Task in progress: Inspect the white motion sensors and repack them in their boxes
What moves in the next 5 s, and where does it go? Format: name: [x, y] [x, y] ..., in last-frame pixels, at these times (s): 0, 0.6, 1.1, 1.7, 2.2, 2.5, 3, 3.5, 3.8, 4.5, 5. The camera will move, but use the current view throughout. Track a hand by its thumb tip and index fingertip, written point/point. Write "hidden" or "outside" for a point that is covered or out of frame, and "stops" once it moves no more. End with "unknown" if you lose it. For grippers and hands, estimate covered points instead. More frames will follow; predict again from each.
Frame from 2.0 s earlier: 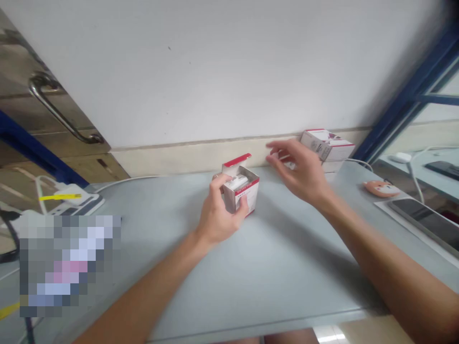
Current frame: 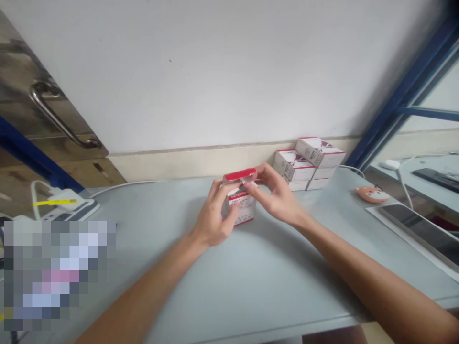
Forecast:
white and red cardboard box: [240, 198] [239, 204] [243, 202] [246, 195] [248, 195] [235, 191] [232, 185] [229, 195] [229, 188] [226, 190] [221, 186]
left hand: [237, 202]/[245, 182] [235, 202]/[232, 181] [234, 199]/[236, 187] [237, 200]/[231, 175] [239, 200]/[232, 181] [230, 188]/[218, 172] [224, 183]/[210, 171] [223, 185]/[232, 184] [229, 184]/[235, 179] [213, 186]/[221, 180] [231, 201]/[233, 189]
right hand: [245, 185]/[253, 182] [249, 186]/[243, 185] [248, 187]/[244, 190] [244, 190]/[244, 182] [243, 194]/[247, 169] [241, 205]/[244, 174] [238, 207]/[240, 179] [234, 211]/[234, 184] [235, 208]/[232, 182] [245, 195]/[237, 182] [285, 168]/[279, 161]

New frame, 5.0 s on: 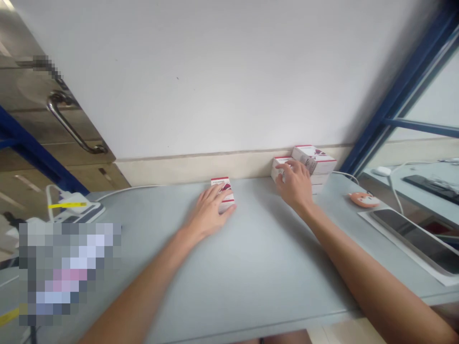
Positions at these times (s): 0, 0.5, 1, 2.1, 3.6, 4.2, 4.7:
white and red cardboard box: [222, 191] [213, 187] [215, 182] stops
white and red cardboard box: [284, 169] [284, 171] [255, 172] [250, 200] [243, 199] [241, 198] [245, 199]
left hand: [231, 205]/[233, 194] [212, 199]/[220, 187] [224, 197]/[227, 185] [243, 213]/[239, 190] [245, 210]/[237, 200] [243, 209]/[235, 196] [245, 211]/[241, 208]
right hand: [282, 175]/[277, 167] [283, 179]/[282, 166] [261, 177]/[265, 162] [260, 178]/[261, 189] [268, 184]/[255, 184] [260, 183]/[260, 180] [264, 198]/[260, 195]

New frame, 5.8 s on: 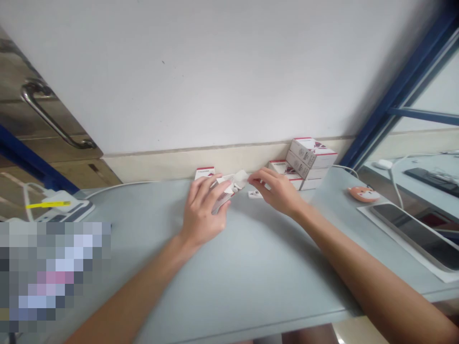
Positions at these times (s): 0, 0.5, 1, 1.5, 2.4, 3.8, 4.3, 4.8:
white and red cardboard box: [228, 188] [231, 190] [233, 190] [230, 192] [231, 193] [242, 196] [237, 184] [242, 185]
left hand: [225, 198]/[231, 184] [226, 199]/[233, 187] [228, 201]/[237, 191] [227, 200]/[235, 191] [226, 199]/[234, 188] [232, 206]/[232, 182] [229, 200]/[225, 182] [233, 201]/[228, 193]
right hand: [253, 182]/[248, 184] [252, 197]/[235, 184] [250, 194]/[239, 194] [247, 191]/[249, 188] [257, 187]/[261, 185] [254, 178]/[253, 180] [296, 142]/[296, 151] [307, 145]/[308, 152]

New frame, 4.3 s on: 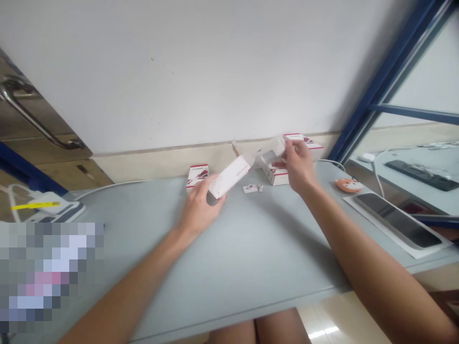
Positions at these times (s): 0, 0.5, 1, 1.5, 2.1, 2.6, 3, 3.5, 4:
white motion sensor with antenna: [270, 153] [273, 151] [254, 170] [245, 187] [238, 197] [246, 189] [242, 194] [233, 203] [233, 204]
clear plastic bag: [268, 155] [270, 152] [252, 172] [245, 184] [240, 194] [248, 182] [258, 166] [240, 157] [230, 157]
left hand: [222, 196]/[218, 178] [227, 197]/[222, 189] [227, 203]/[231, 192] [231, 191]/[238, 186] [235, 196]/[244, 198] [235, 194]/[247, 198] [235, 196]/[244, 202] [232, 197]/[244, 200] [225, 200]/[244, 201]
right hand: [285, 138]/[285, 146] [295, 140]/[297, 147] [266, 152]/[270, 159] [251, 162]/[257, 170] [245, 169]/[244, 171] [258, 154]/[260, 162] [274, 140]/[275, 144] [236, 150]/[237, 145] [243, 175]/[240, 186]

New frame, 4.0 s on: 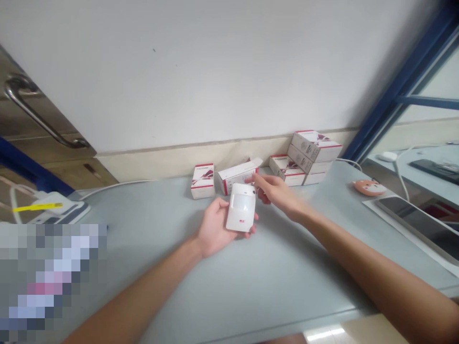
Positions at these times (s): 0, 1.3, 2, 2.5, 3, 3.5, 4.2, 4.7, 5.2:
white motion sensor with antenna: [241, 207] [250, 225] [256, 233] [257, 233] [254, 224] [248, 217] [239, 203] [244, 193] hidden
left hand: [232, 203]/[252, 204] [243, 214]/[251, 233] [247, 221]/[268, 242] [246, 221]/[269, 239] [242, 214]/[263, 225] [238, 208]/[256, 212] [229, 197]/[245, 194] [240, 199]/[242, 187] [223, 197]/[229, 183]
right hand: [252, 175]/[249, 187] [345, 117]/[348, 128] [343, 123]/[338, 123] [333, 138]/[343, 126] [312, 139]/[318, 138] [279, 157]/[282, 160] [251, 186]/[249, 183] [248, 192]/[250, 166] unknown

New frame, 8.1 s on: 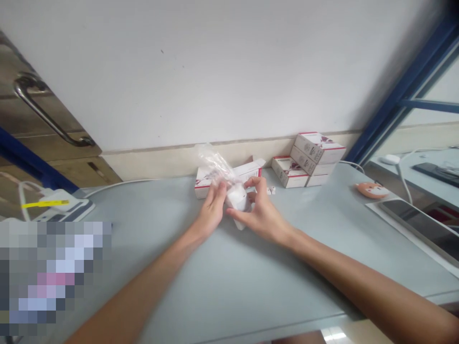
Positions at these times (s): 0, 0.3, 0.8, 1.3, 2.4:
white motion sensor with antenna: [238, 201] [239, 198] [260, 206] [253, 199] [249, 202]
clear plastic bag: [217, 169] [226, 174] [261, 191] [252, 192] [249, 197]
left hand: [224, 181]/[227, 174] [232, 188]/[231, 174] [261, 224]/[264, 205] [256, 214]/[247, 193] [253, 216]/[249, 207]
right hand: [229, 212]/[245, 190] [234, 218]/[245, 174] [267, 229]/[246, 200] [254, 220]/[249, 210] [252, 225]/[243, 213]

